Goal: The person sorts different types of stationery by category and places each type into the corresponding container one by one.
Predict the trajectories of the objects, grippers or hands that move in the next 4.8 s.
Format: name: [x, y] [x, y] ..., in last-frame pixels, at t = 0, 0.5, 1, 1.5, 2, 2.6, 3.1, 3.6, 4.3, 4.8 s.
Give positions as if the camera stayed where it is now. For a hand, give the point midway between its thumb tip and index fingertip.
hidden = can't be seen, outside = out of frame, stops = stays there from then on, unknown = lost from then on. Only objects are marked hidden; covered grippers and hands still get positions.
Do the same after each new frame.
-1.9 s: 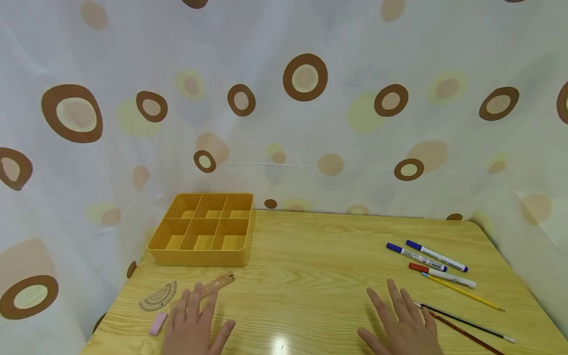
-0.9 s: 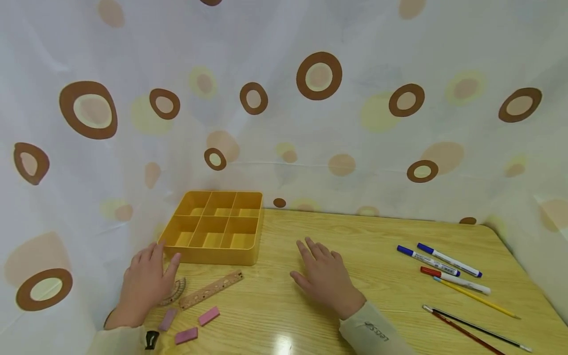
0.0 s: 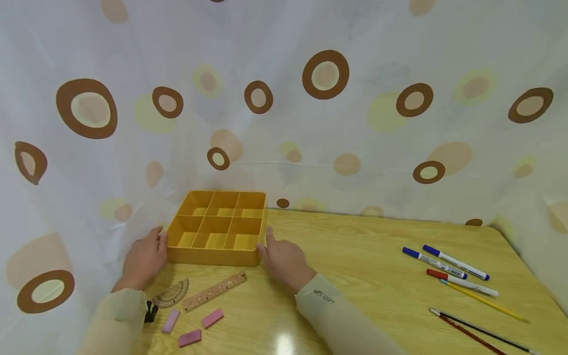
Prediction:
yellow six-compartment tray: [219, 225] [218, 224] [221, 225] [238, 226] [260, 227] [289, 230] [313, 233] [323, 234] [327, 252] [327, 273]
left hand: [176, 228] [176, 234] [179, 235] [197, 237] [220, 239] [249, 241] [275, 245] [284, 245] [284, 264] [280, 291]
right hand: [271, 234] [264, 236] [267, 235] [285, 237] [309, 239] [341, 242] [369, 247] [380, 249] [388, 271] [393, 298]

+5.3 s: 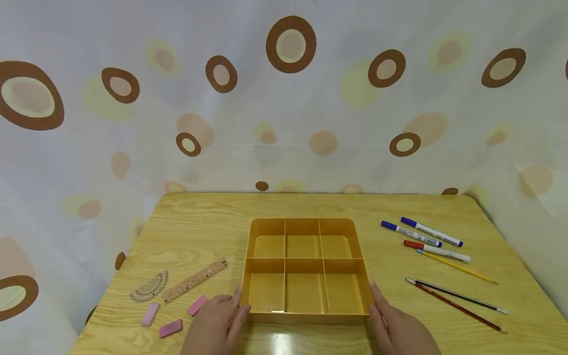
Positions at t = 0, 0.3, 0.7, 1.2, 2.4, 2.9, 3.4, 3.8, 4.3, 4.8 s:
blue-capped white marker: [431, 232] [431, 232] [431, 232] [431, 232] [430, 226] [396, 245] [364, 275] [358, 277] stops
right hand: [373, 291] [373, 290] [414, 257] [451, 233] [449, 232] [419, 247] [391, 273] [385, 273] [371, 271] [363, 268]

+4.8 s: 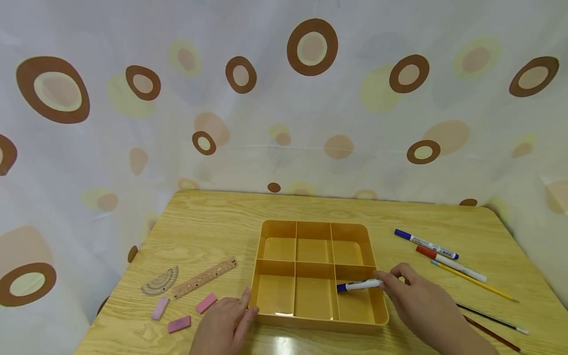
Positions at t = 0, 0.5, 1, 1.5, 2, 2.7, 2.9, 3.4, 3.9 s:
blue-capped white marker: [426, 245] [426, 245] [426, 245] [426, 245] [424, 244] [425, 244] [425, 243] [423, 241] [408, 258]
right hand: [376, 276] [381, 278] [415, 247] [441, 240] [439, 245] [437, 250] [437, 248] [440, 249] [429, 262]

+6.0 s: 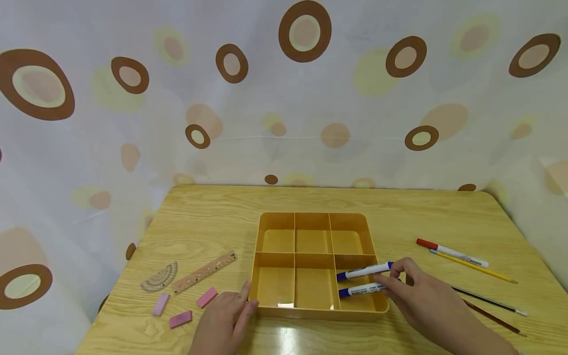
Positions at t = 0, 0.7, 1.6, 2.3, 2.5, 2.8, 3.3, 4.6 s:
red-capped white marker: [453, 252] [453, 252] [453, 252] [449, 250] [451, 251] [451, 249] [432, 254] [378, 297]
right hand: [381, 283] [393, 277] [465, 252] [472, 258] [473, 257] [474, 255] [460, 255] [404, 297]

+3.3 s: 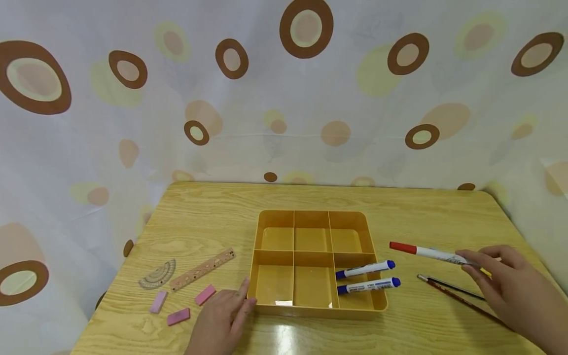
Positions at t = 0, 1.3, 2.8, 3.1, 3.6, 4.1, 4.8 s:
red-capped white marker: [434, 253] [378, 295] [367, 285] stops
yellow pencil: [485, 271] [485, 271] [485, 271] [485, 271] [485, 271] [469, 262] [468, 266]
right hand: [459, 254] [403, 296] [433, 266] [457, 265] [488, 267] [489, 270] [493, 278]

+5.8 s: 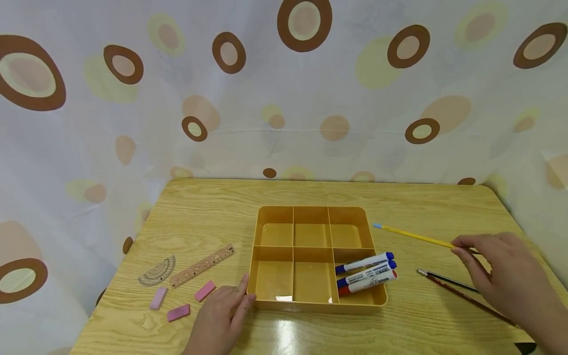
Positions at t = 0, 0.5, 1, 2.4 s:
yellow pencil: [419, 238] [354, 258] [328, 266] [322, 261]
right hand: [451, 241] [392, 257] [361, 261] [344, 251]

